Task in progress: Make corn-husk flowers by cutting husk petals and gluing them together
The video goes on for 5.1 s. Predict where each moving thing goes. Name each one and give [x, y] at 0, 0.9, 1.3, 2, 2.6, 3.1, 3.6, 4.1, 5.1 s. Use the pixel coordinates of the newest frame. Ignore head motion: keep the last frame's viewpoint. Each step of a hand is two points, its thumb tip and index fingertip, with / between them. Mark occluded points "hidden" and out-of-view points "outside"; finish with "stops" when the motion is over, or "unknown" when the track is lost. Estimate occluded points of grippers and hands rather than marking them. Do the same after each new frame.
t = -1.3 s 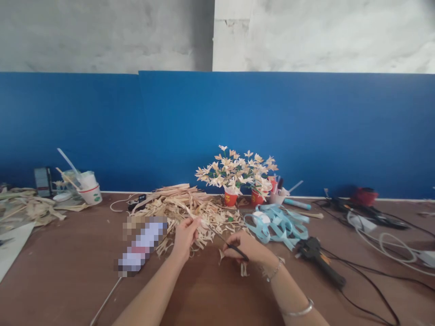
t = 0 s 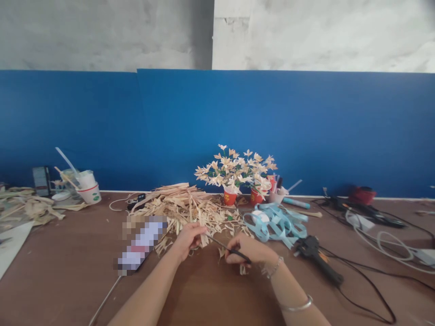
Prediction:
black-handled scissors: [229, 250] [235, 235] [232, 235] [231, 234] [228, 232] [225, 231] [228, 234] [231, 227] [229, 228]
narrow corn husk strip: [200, 225] [194, 214] [194, 212] [197, 216] hidden hidden hidden hidden hidden
wide tapered corn husk: hidden hidden hidden hidden hidden hidden hidden [203, 218] [202, 233]
left hand: [208, 228]/[207, 233] [203, 226]/[205, 225] [203, 223]/[202, 219] [197, 227]/[196, 213] [182, 189]/[183, 192] [200, 194]/[202, 195] [196, 195]/[201, 197] [214, 234]/[224, 229] [213, 236]/[213, 230]
right hand: [229, 261]/[227, 262] [230, 236]/[228, 237] [229, 235]/[229, 238] [232, 236]/[229, 237] [229, 235]/[227, 238] [229, 235]/[226, 239] [226, 235]/[225, 238] [222, 229]/[224, 222] [222, 231]/[221, 226]

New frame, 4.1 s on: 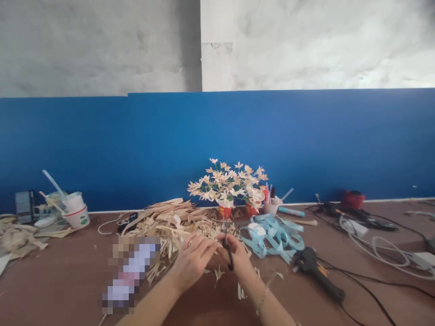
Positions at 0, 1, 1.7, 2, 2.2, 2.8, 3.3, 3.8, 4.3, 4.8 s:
black-handled scissors: [226, 244] [224, 246] [213, 264] [214, 264] [215, 265] [219, 254] [223, 248] [219, 252] [222, 247] [212, 263]
wide tapered corn husk: [197, 236] [196, 254] [183, 245] [184, 245] [184, 246] [190, 248] [198, 246] [195, 245] [196, 245] [181, 240]
left hand: [208, 254]/[219, 247] [208, 257]/[207, 250] [193, 239]/[193, 241] [194, 240]/[193, 243] [194, 239]/[192, 242] [204, 246]/[202, 252] [212, 250]/[211, 258] [207, 245]/[206, 260] [207, 246]/[207, 258] [193, 236]/[194, 247]
right hand: [216, 248]/[219, 239] [217, 250]/[216, 244] [201, 273]/[203, 265] [200, 267]/[206, 271] [201, 267]/[207, 271] [207, 257]/[211, 253] [212, 256]/[216, 248] [208, 263]/[214, 250] [212, 254]/[216, 248] [203, 271]/[206, 274]

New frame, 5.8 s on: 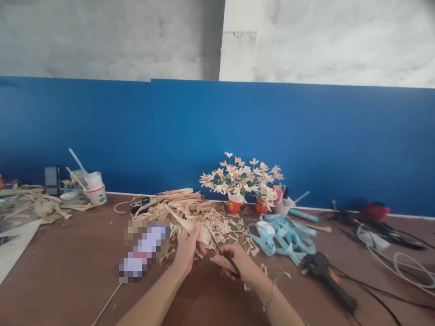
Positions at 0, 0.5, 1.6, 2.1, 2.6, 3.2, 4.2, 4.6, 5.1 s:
black-handled scissors: [222, 254] [227, 256] [227, 265] stops
wide tapered corn husk: [191, 227] [193, 225] [193, 224] [193, 225] [189, 222] [188, 226] [188, 225] [194, 224] [201, 227]
left hand: [201, 223]/[201, 235] [204, 224]/[202, 235] [203, 226]/[200, 235] [204, 227]/[200, 236] [202, 224]/[199, 234] [199, 223]/[200, 233] [198, 222]/[197, 232] [203, 225]/[198, 238] [210, 232]/[205, 243]
right hand: [213, 258]/[219, 265] [217, 264]/[223, 271] [220, 276]/[224, 278] [221, 276]/[224, 278] [219, 271]/[224, 275] [215, 269]/[220, 271] [220, 271]/[223, 273] [224, 271]/[226, 274] [224, 275]/[226, 277]

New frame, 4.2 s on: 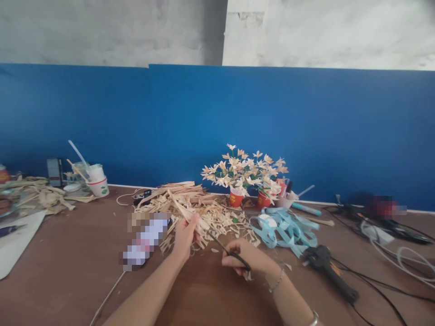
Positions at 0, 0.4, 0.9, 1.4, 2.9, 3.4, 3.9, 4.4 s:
wide tapered corn husk: [190, 217] [196, 216] [203, 219] [202, 218] [194, 221] [192, 219] [197, 217] [201, 218]
left hand: [200, 215]/[198, 224] [205, 218]/[200, 229] [212, 224]/[206, 235] [211, 223]/[207, 234] [207, 221]/[206, 225] [205, 218]/[202, 223] [208, 220]/[205, 224] [210, 225]/[206, 229]
right hand: [221, 262]/[224, 264] [225, 262]/[227, 265] [226, 266]/[227, 267] [228, 264]/[228, 266] [218, 253]/[224, 256] [218, 252]/[225, 258] [223, 258]/[228, 262] [227, 264]/[229, 268]

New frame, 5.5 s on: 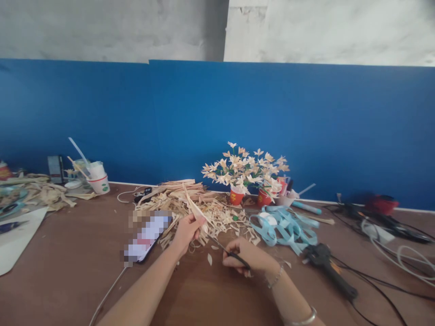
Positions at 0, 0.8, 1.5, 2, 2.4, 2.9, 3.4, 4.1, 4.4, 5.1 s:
black-handled scissors: [230, 254] [230, 255] [231, 255] [231, 254] [230, 251] [230, 251] [230, 250] [228, 252] [229, 251] [231, 234]
wide tapered corn husk: [197, 213] [197, 214] [198, 214] [196, 213] [194, 214] [193, 215] [192, 217] [192, 219] [192, 218] [203, 223]
left hand: [206, 218]/[202, 224] [206, 219]/[204, 225] [207, 221]/[205, 225] [207, 220]/[204, 224] [205, 217]/[203, 223] [203, 217]/[201, 225] [204, 217]/[206, 223] [204, 218]/[200, 229] [203, 216]/[198, 228] [214, 224]/[213, 232]
right hand: [225, 263]/[226, 266] [226, 263]/[226, 265] [226, 262]/[226, 264] [225, 260]/[226, 264] [225, 257]/[226, 263] [222, 254]/[223, 258] [221, 254]/[222, 258] [218, 254]/[220, 257] [222, 257]/[223, 260] [219, 237]/[225, 231]

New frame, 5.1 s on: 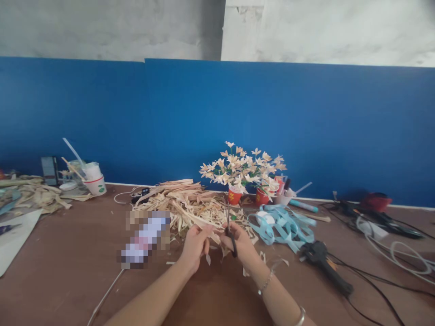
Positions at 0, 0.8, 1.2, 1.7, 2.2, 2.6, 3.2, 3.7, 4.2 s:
black-handled scissors: [230, 234] [231, 235] [238, 227] [223, 244] [223, 243] [223, 243] [232, 234] [238, 226] [233, 229]
wide tapered corn husk: [201, 223] [198, 216] [205, 224] [193, 215] [198, 224] [198, 223] [211, 228] [214, 225] [210, 228]
left hand: [212, 224]/[211, 231] [212, 222]/[209, 228] [216, 227]/[212, 233] [201, 215]/[200, 221] [208, 221]/[210, 223] [207, 220]/[208, 224] [220, 236]/[220, 236] [221, 234]/[219, 231] [214, 221]/[214, 231]
right hand: [218, 237]/[223, 231] [218, 240]/[222, 227] [226, 228]/[231, 222] [214, 247]/[216, 240] [212, 243]/[215, 244] [212, 242]/[217, 248] [219, 237]/[224, 228] [225, 228]/[230, 225] [221, 233]/[226, 226]

